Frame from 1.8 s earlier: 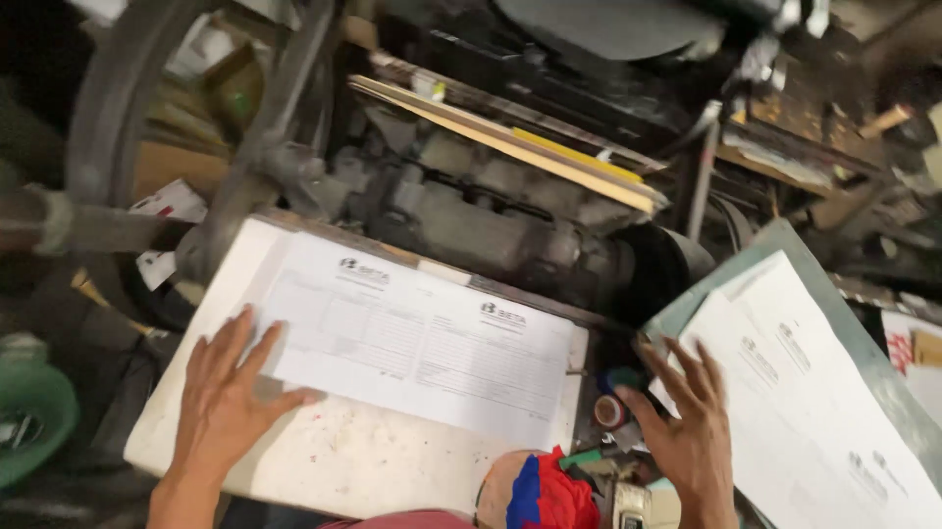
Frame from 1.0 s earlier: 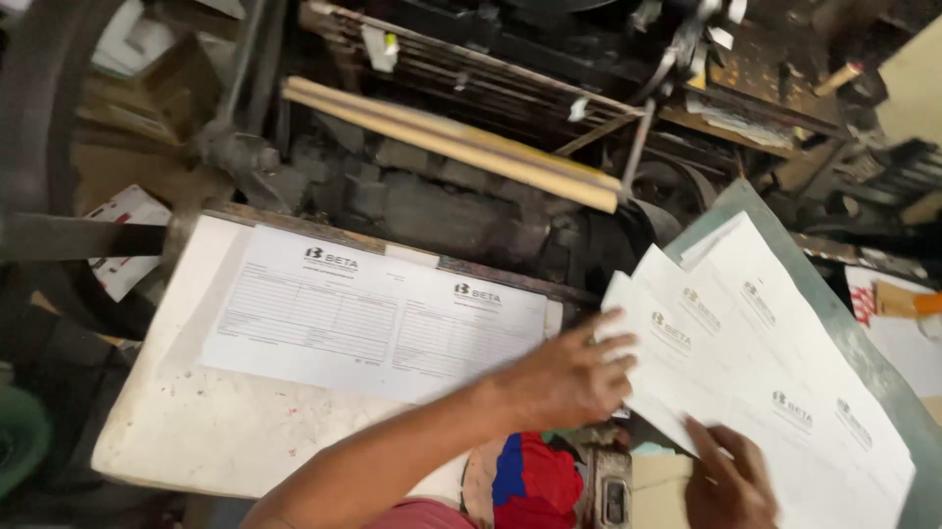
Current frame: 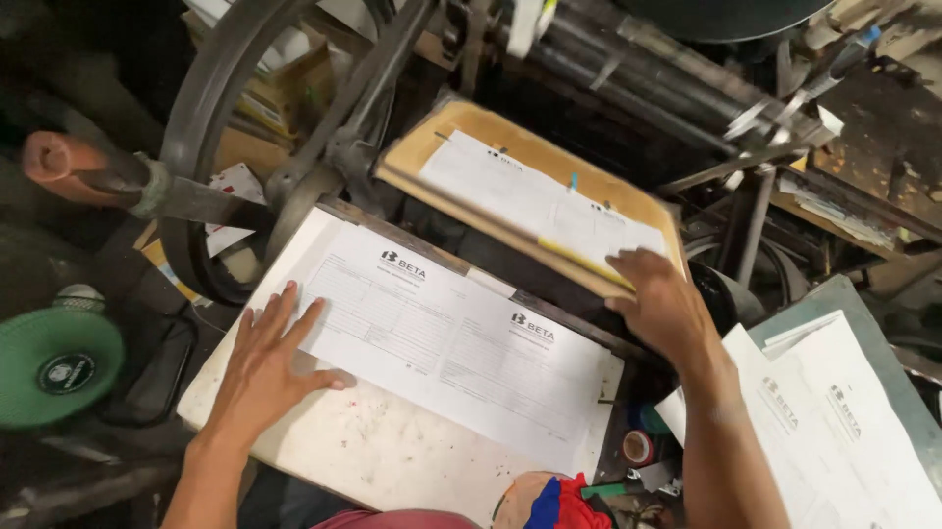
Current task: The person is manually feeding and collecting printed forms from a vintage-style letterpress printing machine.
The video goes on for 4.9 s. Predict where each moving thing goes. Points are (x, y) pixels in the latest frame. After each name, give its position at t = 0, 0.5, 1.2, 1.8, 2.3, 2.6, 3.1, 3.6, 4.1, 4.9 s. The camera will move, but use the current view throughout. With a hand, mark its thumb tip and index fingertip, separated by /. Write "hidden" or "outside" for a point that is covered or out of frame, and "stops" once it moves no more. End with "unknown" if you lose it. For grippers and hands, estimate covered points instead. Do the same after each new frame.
white BETA form sheet: (542, 209) (557, 211) (577, 214) (463, 320) (459, 351) (503, 369) (503, 369) (503, 369) hidden hidden
white BETA form sheet: (795, 463) (844, 515) (737, 441) (533, 219) hidden hidden hidden (526, 289) (451, 344) (462, 350)
white BETA form sheet: hidden hidden hidden hidden (786, 484) (791, 495) (677, 395) (587, 254) (548, 205) (541, 212)
left hand: (342, 386)/(321, 297) (351, 391)/(322, 301) (607, 362)/(608, 364) (327, 331)/(358, 305) (338, 368)/(329, 314) (362, 343)/(349, 294) (550, 339)/(568, 323) (402, 262)/(429, 250) (339, 385)/(319, 313) (558, 446)/(583, 370)
right hand: (607, 301)/(610, 255) (755, 520)/(785, 497) outside (643, 273)/(636, 267) (621, 449)/(659, 393) (724, 516)/(746, 496) outside (682, 335)/(675, 328) (658, 299)/(679, 265) (750, 524)/(766, 502)

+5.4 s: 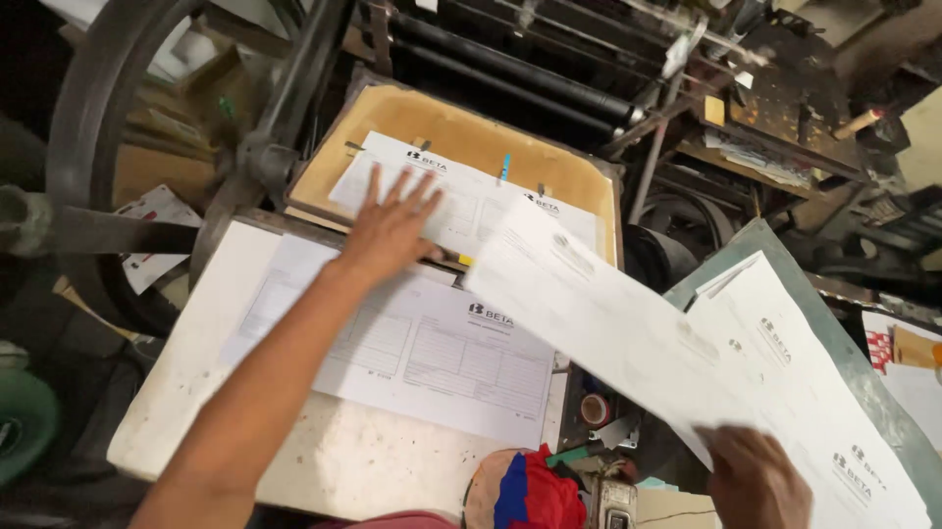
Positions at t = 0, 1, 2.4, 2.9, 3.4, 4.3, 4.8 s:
white BETA form sheet: (464, 203) (393, 333) (403, 373) hidden hidden hidden hidden
white BETA form sheet: (626, 320) hidden (428, 289) (387, 332) (412, 349) (412, 349) hidden
white BETA form sheet: hidden (774, 440) (488, 217) hidden hidden (456, 272) (374, 349)
white BETA form sheet: hidden hidden hidden (716, 386) (760, 451) (536, 232) (463, 196)
left hand: (440, 255)/(439, 190) (282, 396)/(248, 321) (293, 291)/(324, 265) (281, 402)/(249, 324) (385, 364)/(370, 296) (330, 265)/(358, 249) (325, 443)/(325, 412)
right hand: (711, 449)/(701, 434) (638, 410)/(692, 373) (584, 262)/(580, 255) (551, 324)/(553, 290) (674, 444)/(692, 430) (621, 301)/(613, 295) (534, 294)/(528, 256)

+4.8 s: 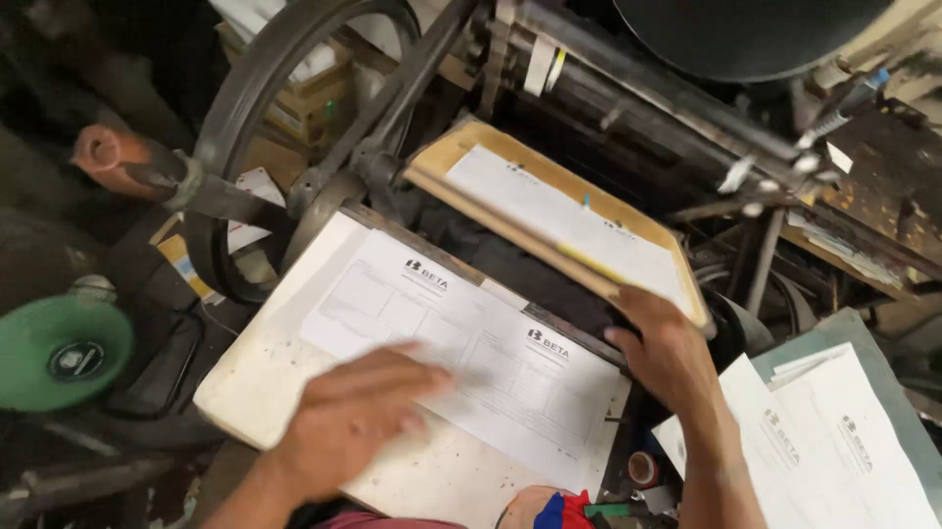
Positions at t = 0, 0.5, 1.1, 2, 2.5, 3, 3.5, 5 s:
white BETA form sheet: (567, 228) (579, 228) (594, 229) (452, 343) (505, 358) (505, 358) (505, 358) hidden
white BETA form sheet: hidden outside (764, 520) (547, 228) (542, 244) (538, 259) (533, 273) (502, 354)
white BETA form sheet: hidden hidden hidden hidden outside (765, 518) (640, 289) hidden
right hand: (616, 334)/(617, 297) outside/(749, 519) outside (596, 300)/(610, 266) outside/(734, 528) outside (717, 399)/(710, 387) (699, 528)/(691, 501)

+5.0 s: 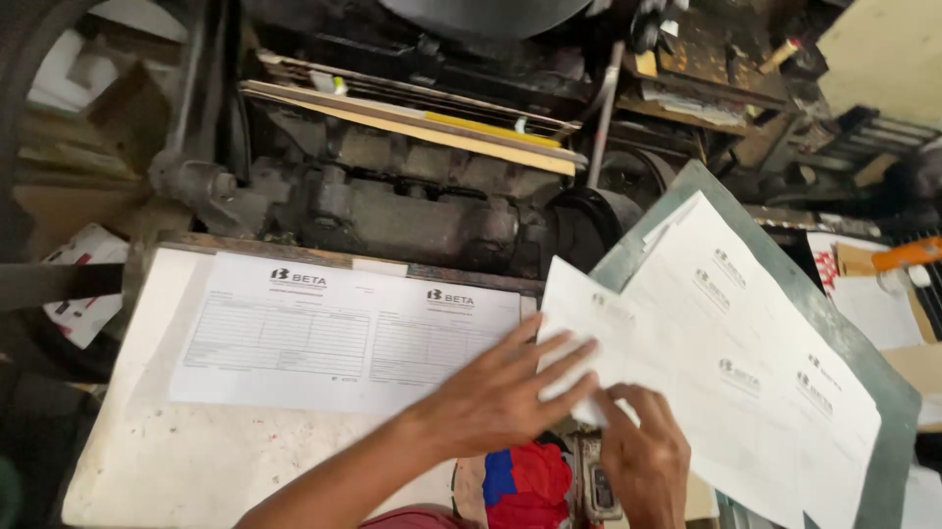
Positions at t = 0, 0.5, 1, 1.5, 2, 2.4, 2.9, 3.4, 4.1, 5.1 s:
white BETA form sheet: hidden (337, 188) (348, 347) (369, 333) (342, 347) (342, 347) hidden hidden hidden hidden
white BETA form sheet: (677, 375) (513, 237) (401, 191) (405, 192) (409, 194) (413, 196) (388, 314) (363, 325) (340, 333) hidden
white BETA form sheet: hidden hidden hidden (730, 355) (724, 381) (603, 321) (411, 185) hidden hidden (345, 322)
white BETA form sheet: hidden hidden hidden hidden hidden hidden hidden (659, 313) (636, 352) (383, 176)
left hand: (540, 389)/(559, 370) (326, 243)/(330, 207) (228, 407)/(223, 363) (272, 406)/(216, 345) (462, 367)/(444, 316) (416, 262)/(407, 228) (236, 350)/(262, 316) (264, 398)/(209, 331) (561, 387)/(584, 362) (240, 395)/(219, 335)
right hand: (626, 407)/(613, 387) (628, 316)/(621, 309) (505, 238)/(494, 208) (640, 388)/(682, 345) (670, 389)/(674, 369) (705, 414)/(695, 395) (530, 221)/(527, 212) (580, 313)/(610, 265) (661, 399)/(644, 371) (500, 218)/(487, 199)

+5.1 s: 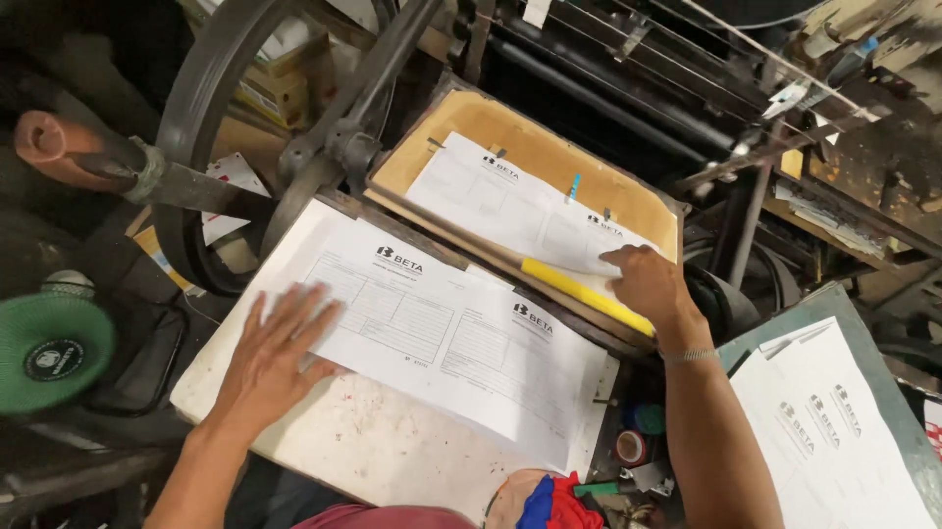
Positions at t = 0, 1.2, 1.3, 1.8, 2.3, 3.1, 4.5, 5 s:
white BETA form sheet: (449, 338) (466, 396) (466, 396) (466, 396) hidden hidden hidden hidden
white BETA form sheet: (530, 213) (579, 249) (579, 249) (492, 320) (445, 359) (462, 356) hidden hidden
white BETA form sheet: hidden outside (734, 465) (559, 242) hidden hidden (452, 360) (467, 365)
white BETA form sheet: hidden hidden hidden hidden (788, 482) (769, 498) hidden hidden
white BETA form sheet: hidden hidden hidden hidden hidden hidden outside (804, 520)
left hand: (329, 366)/(333, 306) (676, 475)/(666, 462) (608, 407)/(607, 396) (361, 301)/(389, 281) (329, 393)/(309, 320) (622, 447)/(653, 434) (336, 400)/(326, 330) (475, 417)/(482, 360)
right hand: (613, 282)/(605, 259) outside outside (663, 315)/(658, 306) (630, 392)/(641, 355) (686, 512)/(684, 484) (709, 495)/(786, 478) outside/(724, 514)

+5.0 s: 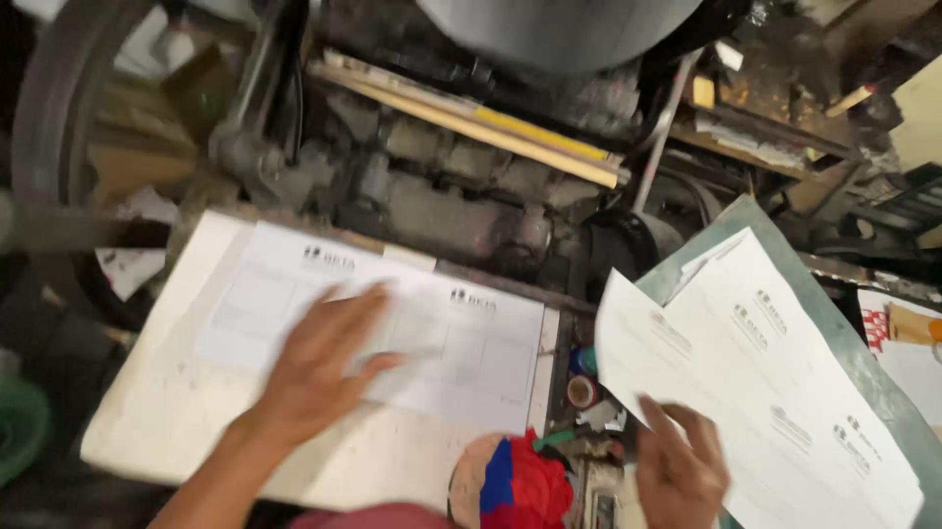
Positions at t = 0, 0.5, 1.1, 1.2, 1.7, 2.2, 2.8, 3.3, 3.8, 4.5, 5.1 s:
white BETA form sheet: hidden (428, 165) (371, 318) (367, 313) (381, 321) (381, 321) (381, 321) hidden hidden hidden hidden
white BETA form sheet: (729, 397) (572, 277) (441, 178) (450, 168) hidden hidden (423, 255) (377, 345) (377, 339) (377, 339) hidden
white BETA form sheet: hidden hidden hidden hidden (788, 387) (709, 397) (507, 210) (452, 179) (450, 180) (446, 182) (396, 317)
white BETA form sheet: hidden hidden hidden hidden hidden hidden hidden hidden (750, 410) (626, 338) (429, 171)
left hand: (396, 366)/(389, 309) (411, 226)/(408, 178) (251, 358)/(257, 319) (267, 374)/(240, 310) (274, 373)/(240, 309) (594, 419)/(614, 402) (317, 256)/(339, 235) (257, 400)/(225, 323) (277, 391)/(245, 307) (450, 257)/(455, 226) (276, 354)/(290, 316)

